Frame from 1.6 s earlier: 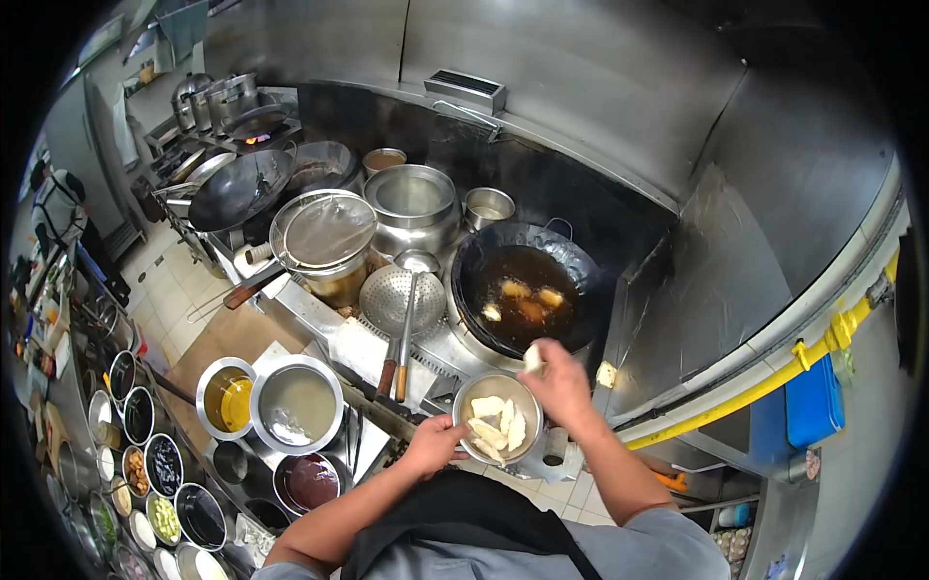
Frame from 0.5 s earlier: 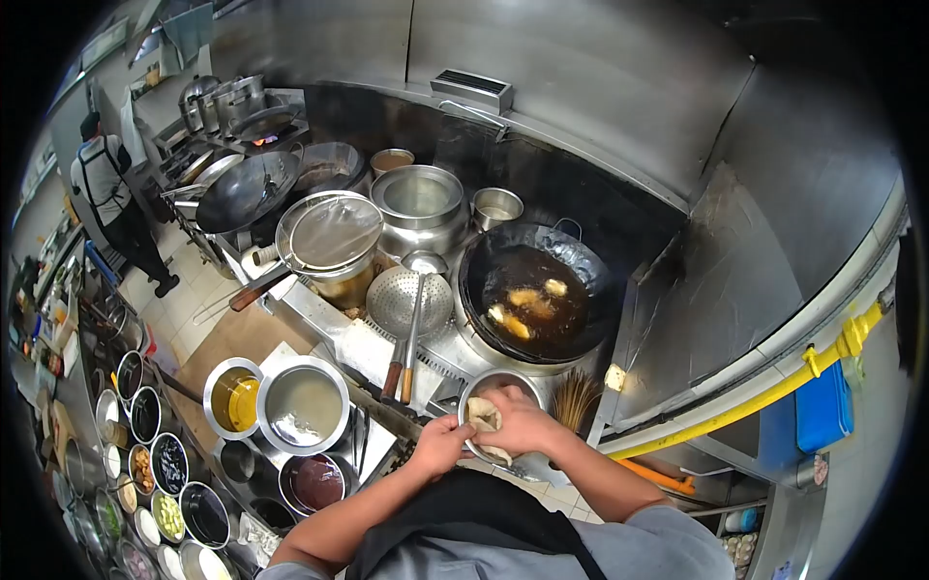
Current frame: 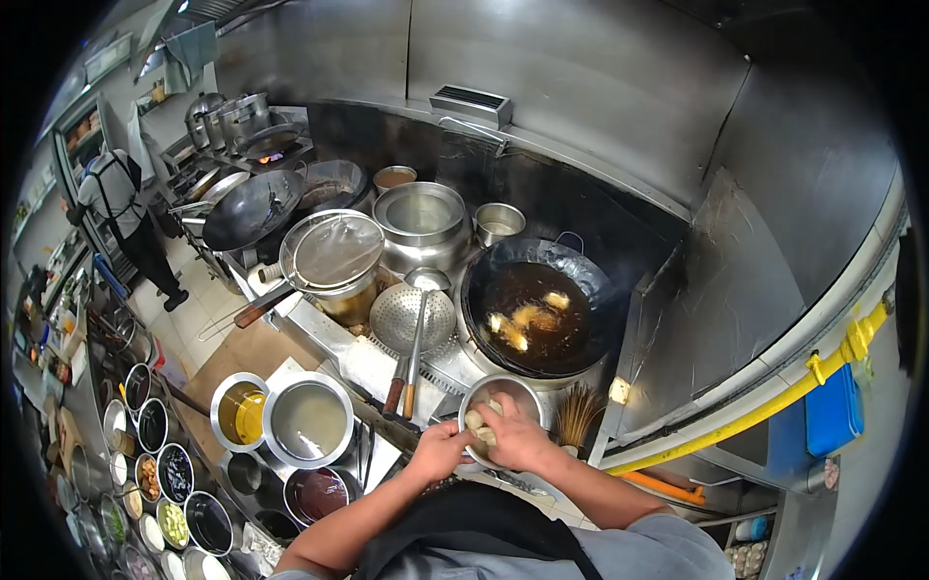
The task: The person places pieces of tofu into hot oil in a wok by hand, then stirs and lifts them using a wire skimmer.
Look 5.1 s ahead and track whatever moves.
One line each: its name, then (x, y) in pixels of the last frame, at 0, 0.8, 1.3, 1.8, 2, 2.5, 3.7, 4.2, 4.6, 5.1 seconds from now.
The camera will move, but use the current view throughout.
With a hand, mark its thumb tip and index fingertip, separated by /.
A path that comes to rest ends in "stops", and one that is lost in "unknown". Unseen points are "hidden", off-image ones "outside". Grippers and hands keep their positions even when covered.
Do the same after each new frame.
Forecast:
small steel bowl: (501, 418) (492, 405) (480, 410) (496, 424) (500, 432) (464, 409) outside hidden hidden hidden
handful of pale tofu pieces: (492, 410) (526, 377) (555, 334) hidden hidden hidden hidden hidden hidden hidden
handful of pale tofu pieces: (478, 426) (488, 411) (478, 410) (487, 422) (481, 431) (502, 338) hidden hidden hidden hidden
left hand: (473, 433)/(479, 435) (466, 419)/(471, 422) (456, 426)/(462, 429) (470, 435)/(474, 439) (470, 441)/(473, 445) (440, 423)/(445, 426) unknown
right hand: (495, 440)/(485, 408) (526, 388)/(516, 367) (583, 306)/(592, 287) (511, 431)/(500, 399) (496, 448)/(479, 421) (512, 355)/(507, 334) (416, 564)/(413, 558) (417, 569)/(415, 565) unknown

